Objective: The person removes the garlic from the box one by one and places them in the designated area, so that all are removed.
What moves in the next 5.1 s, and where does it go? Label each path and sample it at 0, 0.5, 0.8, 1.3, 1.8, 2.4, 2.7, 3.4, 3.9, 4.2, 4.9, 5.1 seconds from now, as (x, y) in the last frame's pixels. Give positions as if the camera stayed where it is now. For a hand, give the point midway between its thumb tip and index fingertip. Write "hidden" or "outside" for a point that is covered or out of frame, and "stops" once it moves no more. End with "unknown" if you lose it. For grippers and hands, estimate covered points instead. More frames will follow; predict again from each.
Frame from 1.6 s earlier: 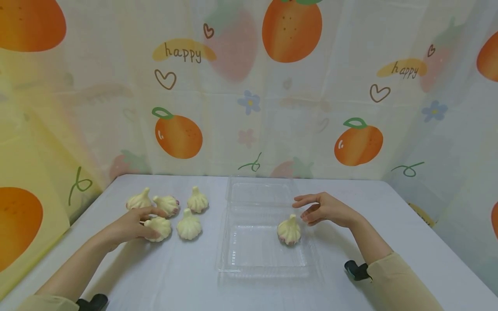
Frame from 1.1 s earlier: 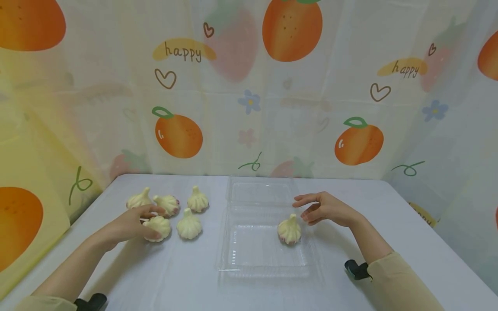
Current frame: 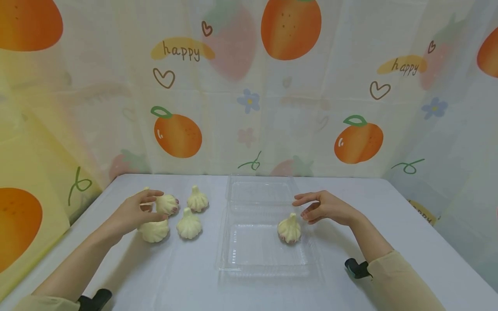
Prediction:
left hand: (163, 205) (168, 202) (182, 199) (217, 200) (253, 209) (279, 214) (285, 217) (289, 221) (289, 227) (288, 231) stops

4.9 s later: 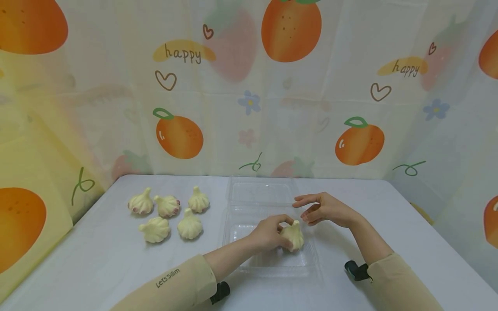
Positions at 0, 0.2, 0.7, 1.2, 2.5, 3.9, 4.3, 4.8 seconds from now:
white garlic bulb: (293, 237) (293, 237) (292, 236) (291, 232) (243, 204) (159, 186) (139, 190) (129, 204)
left hand: (289, 236) (289, 235) (288, 235) (287, 231) (237, 202) (152, 185) (133, 188) (122, 204)

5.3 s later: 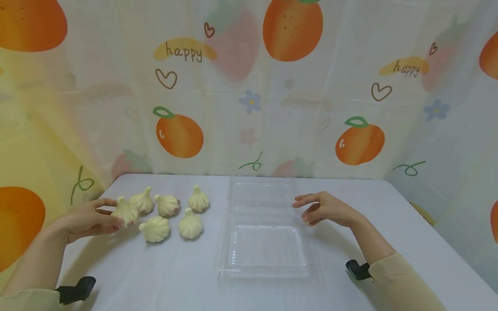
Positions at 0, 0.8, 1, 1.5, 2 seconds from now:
white garlic bulb: (125, 213) (128, 225) stops
left hand: (117, 213) (121, 224) (121, 224) (119, 224) (119, 219)

